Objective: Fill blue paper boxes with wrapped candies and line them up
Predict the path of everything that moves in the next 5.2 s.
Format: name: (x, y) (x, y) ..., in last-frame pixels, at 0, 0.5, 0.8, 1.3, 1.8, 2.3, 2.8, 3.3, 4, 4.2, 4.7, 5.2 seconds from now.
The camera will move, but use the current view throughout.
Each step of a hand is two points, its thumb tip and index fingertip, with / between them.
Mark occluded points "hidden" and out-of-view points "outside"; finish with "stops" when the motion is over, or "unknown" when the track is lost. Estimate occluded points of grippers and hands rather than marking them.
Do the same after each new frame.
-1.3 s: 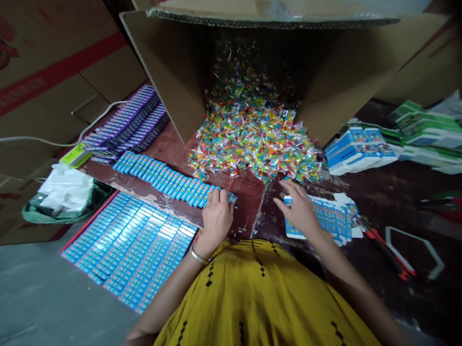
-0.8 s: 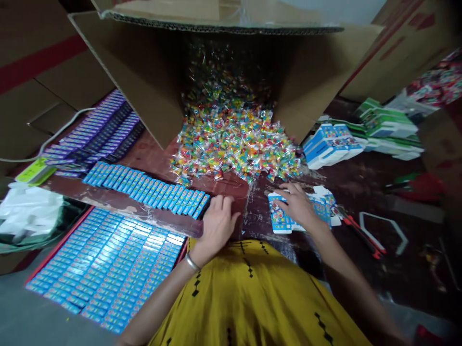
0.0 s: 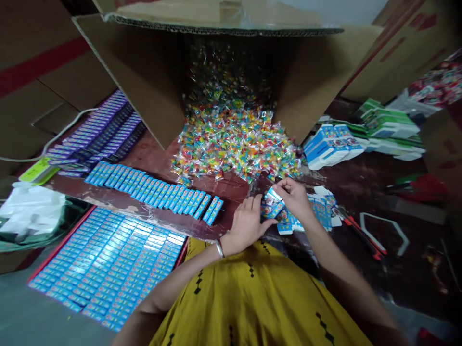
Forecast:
blue printed paper box with white flaps: (272, 204) (261, 207) (260, 217) (254, 203) (258, 212) (258, 217) (260, 217) (258, 217) (258, 206) (261, 208) (255, 203) (255, 207)
wrapped candy: hidden hidden hidden hidden hidden hidden hidden hidden (278, 172) (263, 180) hidden hidden
left hand: (277, 221)/(263, 198) (261, 217)/(265, 205) (264, 224)/(269, 217) (258, 209)/(248, 196) (258, 216)/(256, 200) (257, 216)/(248, 201) (259, 220)/(255, 195) (258, 215)/(252, 202) (260, 214)/(259, 205) (261, 214)/(262, 205) (256, 211)/(255, 198) (257, 214)/(253, 199)
right hand: (273, 186)/(277, 190) (266, 208)/(263, 199) (267, 219)/(266, 218) (261, 200)/(261, 206) (262, 202)/(261, 201) (261, 199)/(265, 199) (260, 196)/(265, 200) (271, 193)/(270, 195) (284, 171)/(284, 172) (272, 179)/(271, 181) (263, 193)/(259, 195) (259, 201)/(257, 195)

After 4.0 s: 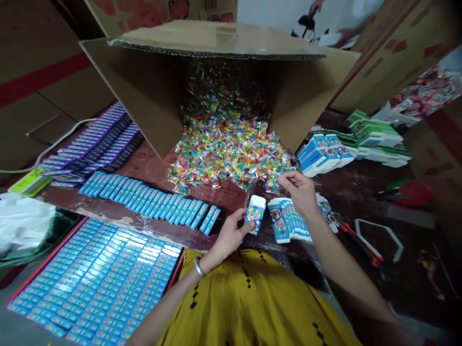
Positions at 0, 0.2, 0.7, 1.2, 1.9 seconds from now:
wrapped candy: (274, 181) (260, 189) hidden hidden hidden
left hand: (257, 223)/(256, 214) (258, 223)/(259, 214) (253, 220)/(252, 207) (254, 223)/(250, 208) (251, 222)/(243, 206)
right hand: (279, 179)/(279, 181) (267, 189)/(267, 190) (260, 203)/(256, 204) (256, 210)/(254, 204) (250, 209)/(253, 206)

